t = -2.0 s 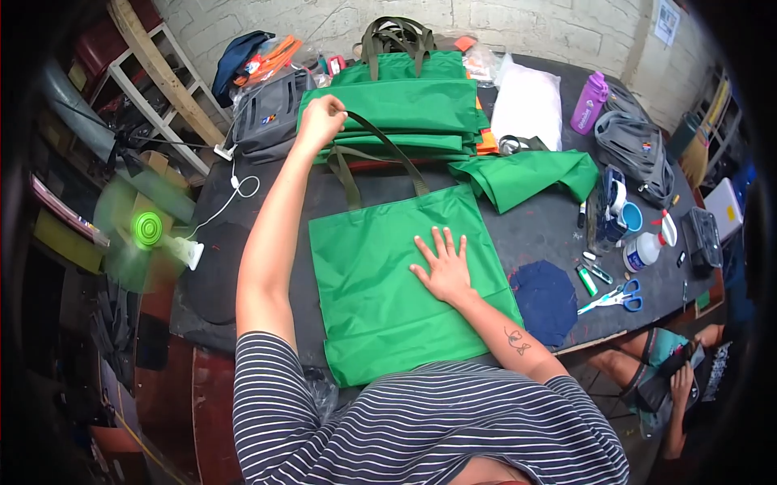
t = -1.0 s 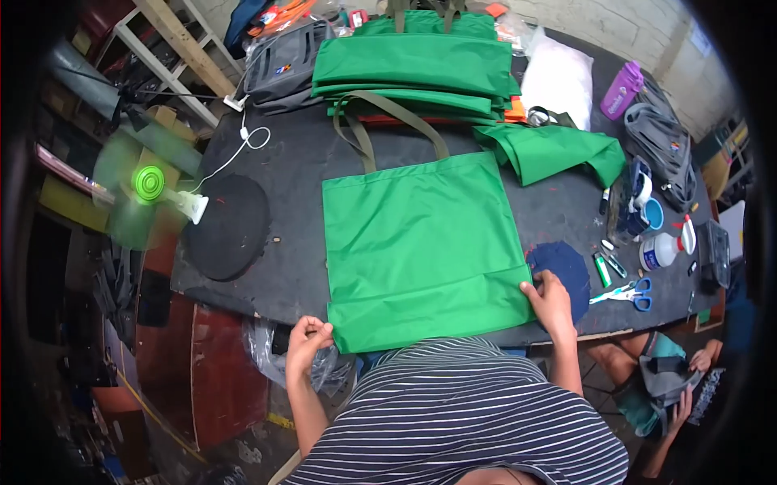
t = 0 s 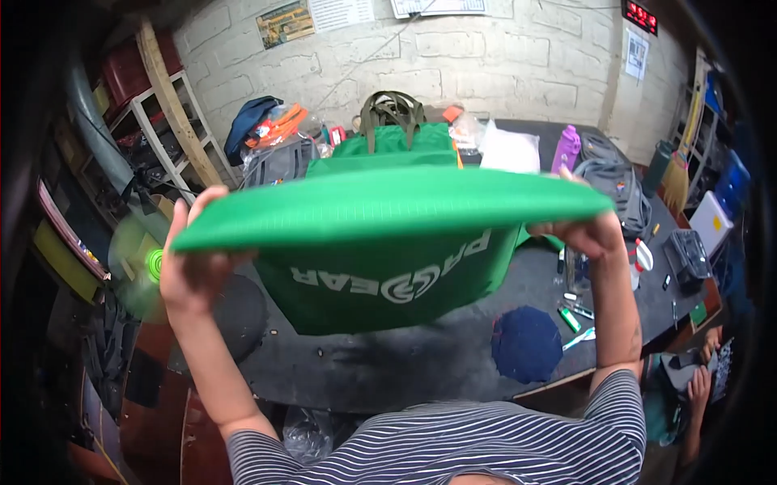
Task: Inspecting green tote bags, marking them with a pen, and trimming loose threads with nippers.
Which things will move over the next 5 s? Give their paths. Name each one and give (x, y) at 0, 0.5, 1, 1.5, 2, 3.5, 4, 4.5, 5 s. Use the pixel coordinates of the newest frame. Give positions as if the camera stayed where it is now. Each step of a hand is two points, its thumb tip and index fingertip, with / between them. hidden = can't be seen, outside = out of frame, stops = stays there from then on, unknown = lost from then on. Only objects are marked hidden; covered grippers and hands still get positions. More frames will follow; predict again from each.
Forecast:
green tote bag with olive handles: (391, 242) (367, 38) (393, 147) stops
green tote bag with olive handles: (540, 238) (540, 238) (491, 208) (475, 216) (393, 304) (404, 305) (432, 305) (425, 313) (441, 300)
left hand: (176, 203)/(220, 193) (249, 57)/(248, 41) (384, 275)/(368, 242) (395, 473)/(417, 466) outside (373, 330)/(364, 316) (371, 326)/(373, 324) (435, 306)/(419, 270) (303, 281)/(303, 262)
right hand: (558, 172)/(529, 182) (473, 21)/(461, 6) (483, 218)/(483, 203) (496, 242)/(498, 230) (421, 377)/(400, 354) (443, 317)/(445, 316) (504, 315)/(500, 317) (473, 340)/(471, 327) (471, 303)/(480, 274)

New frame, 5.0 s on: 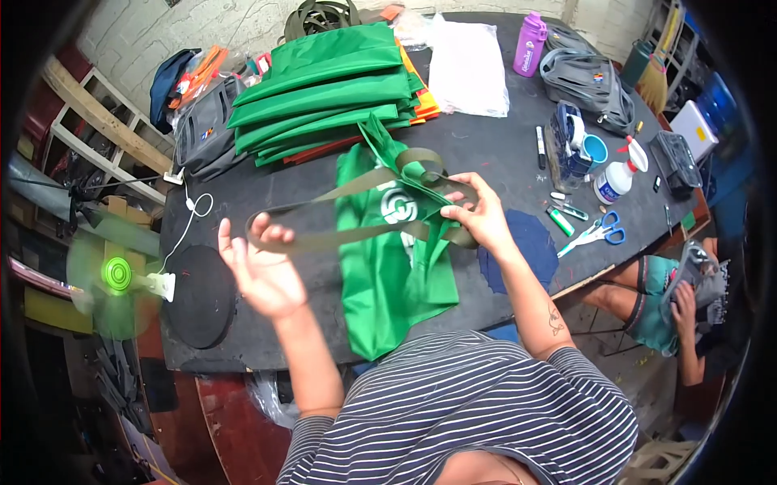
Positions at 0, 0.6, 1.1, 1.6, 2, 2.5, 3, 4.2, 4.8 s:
green tote bag with olive handles: (395, 242) (390, 253) (390, 244) (393, 222) (394, 220) (399, 222) (400, 219) (373, 208) (370, 208)
green lighter: (560, 221) (560, 221) (560, 221) (560, 221) (560, 221) (560, 221) (556, 215) (464, 259) (433, 252)
left hand: (241, 242)/(237, 218) (179, 327)/(186, 302) (309, 294)/(299, 269) (433, 253)/(416, 245) (447, 254)/(441, 231) (450, 258)/(434, 260) (452, 268)/(442, 235) (405, 228)/(413, 218) (387, 217)/(411, 222)
right hand: (445, 216)/(449, 181) (508, 205)/(519, 189) (504, 217)/(507, 193) (487, 225)/(497, 196) (554, 227)/(562, 213) (570, 226)/(572, 219) (540, 216)/(550, 197) (444, 252)/(444, 239) (419, 254)/(431, 245)

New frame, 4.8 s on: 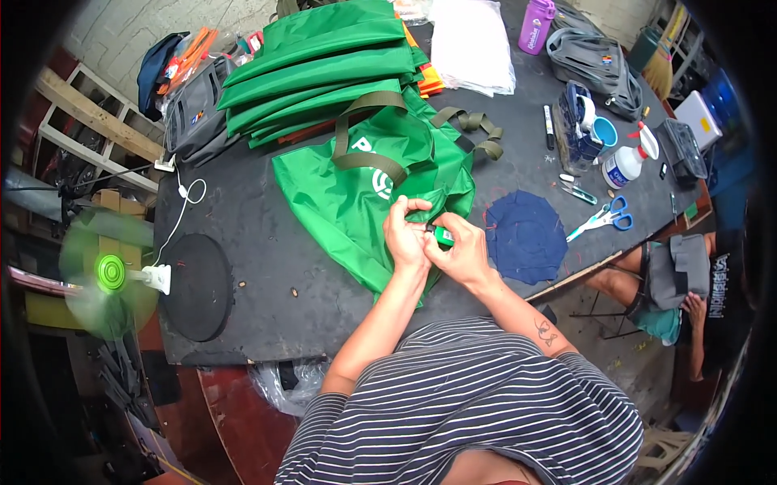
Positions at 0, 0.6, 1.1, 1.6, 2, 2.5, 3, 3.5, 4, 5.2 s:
green tote bag with olive handles: (374, 188) (375, 186) (384, 187) (382, 194) (390, 190) stops
green lighter: (443, 236) (474, 216) (492, 220) (486, 231) (508, 219) (508, 219) hidden hidden hidden (503, 216)
teal thread nippers: (580, 193) (580, 193) (580, 193) (580, 193) (574, 192) (506, 220) (481, 219) (494, 225) (502, 223) (546, 196)
left hand: (392, 198)/(418, 203) (425, 200)/(416, 202) (433, 217)/(416, 194) (438, 217)/(438, 201) (445, 221)/(450, 207) (454, 224)/(453, 206) (452, 222)/(451, 204) (462, 226)/(458, 207) (466, 228)/(461, 212) (475, 240)/(476, 233)
right hand: (427, 238)/(439, 227) (452, 222)/(463, 195) (482, 215)/(488, 212) (469, 234)/(484, 211) (578, 199)/(581, 184) (499, 232)/(512, 210) (482, 227)/(489, 217) (487, 234)/(489, 219) (496, 233)/(499, 218) (499, 220)/(505, 207)

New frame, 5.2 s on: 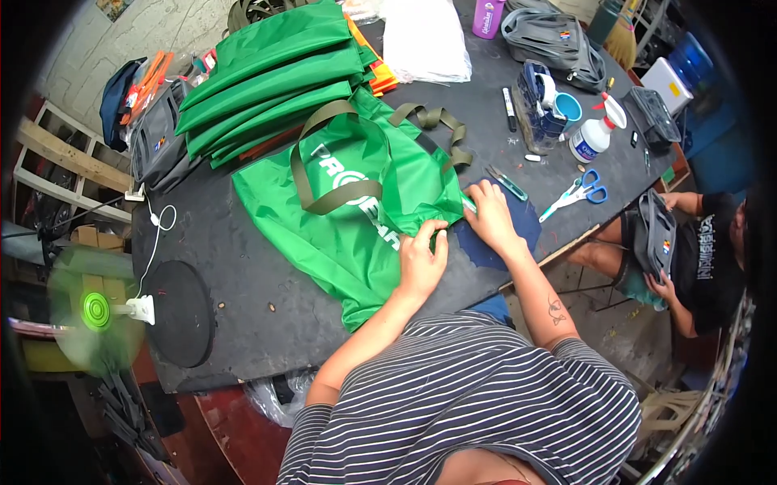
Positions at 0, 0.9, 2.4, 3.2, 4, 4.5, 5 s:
green lighter: (470, 205) (502, 210) hidden (475, 223) (476, 222) (476, 222) (475, 229)
left hand: (444, 233)/(444, 225) (448, 237)/(446, 233) (437, 236)/(425, 229) (426, 235)/(415, 229) (425, 235)/(416, 228) (430, 234)/(419, 226) (436, 239)/(426, 227)
right hand: (467, 209)/(472, 195) (489, 211)/(490, 211) (488, 193)/(495, 201) (463, 218)/(475, 214) (462, 218)/(476, 213) (461, 217)/(478, 211) (465, 228)/(479, 218)

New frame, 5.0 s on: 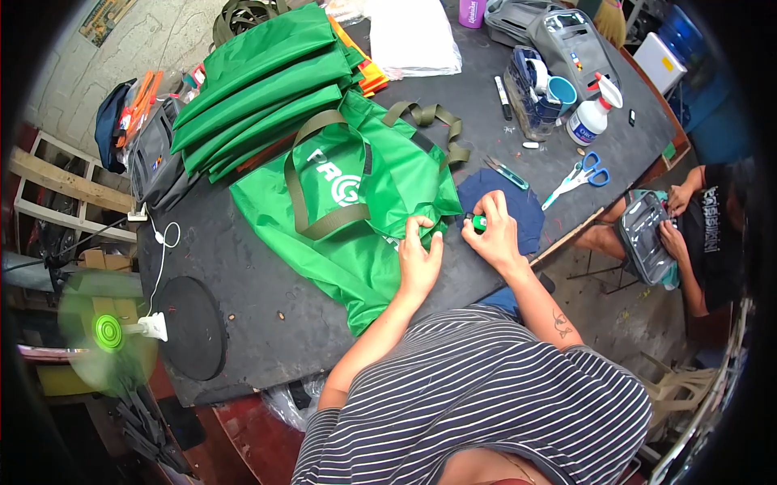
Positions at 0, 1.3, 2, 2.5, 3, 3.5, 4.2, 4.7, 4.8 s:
green tote bag with olive handles: (347, 204) (345, 204) (343, 202) (341, 203) (342, 203) (340, 203) (331, 209) stops
green lighter: (477, 223) (465, 207) (461, 226) (451, 227) (451, 227) (459, 224) (492, 192) stops
teal thread nippers: (509, 173) (509, 173) (509, 173) (509, 173) (509, 173) (509, 173) (509, 173) (420, 222) (426, 221)
left hand: (439, 235)/(428, 224) (465, 236)/(441, 200) (412, 210)/(436, 202) (412, 211)/(436, 203) (412, 212)/(436, 204) (425, 219)/(431, 208) (405, 227)/(399, 208) stops
right hand: (468, 222)/(481, 211) (446, 204)/(456, 181) (446, 226)/(458, 214) (441, 228)/(453, 216) (441, 229)/(453, 215) (447, 225)/(460, 211) (508, 175)/(507, 169) (431, 226)/(431, 214) (434, 223)/(434, 213)

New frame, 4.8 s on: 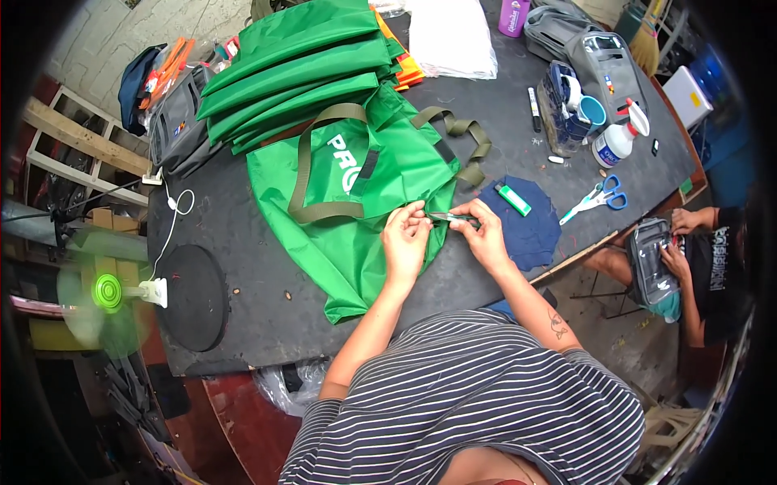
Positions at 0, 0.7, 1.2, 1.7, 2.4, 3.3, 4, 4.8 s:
green tote bag with olive handles: (352, 194) (352, 194) (352, 195) (352, 195) (354, 193) (345, 231) (349, 255) (345, 256)
teal thread nippers: (452, 218) (458, 220) (482, 216) (472, 218) (490, 202) (536, 189) (536, 189) (498, 182)
left hand: (427, 221)/(422, 202) (446, 226)/(443, 206) (445, 228)/(443, 206) (450, 229)/(450, 206) (446, 226)/(444, 192) (352, 326)/(336, 306) (390, 229)/(392, 201) (395, 217)/(394, 214)
right hand: (454, 223)/(455, 213) (471, 224)/(472, 215) (488, 221)/(488, 207) (477, 222)/(480, 218) (491, 210)/(495, 197) (413, 155)/(403, 120) (456, 223)/(455, 218) (507, 187)/(513, 178)

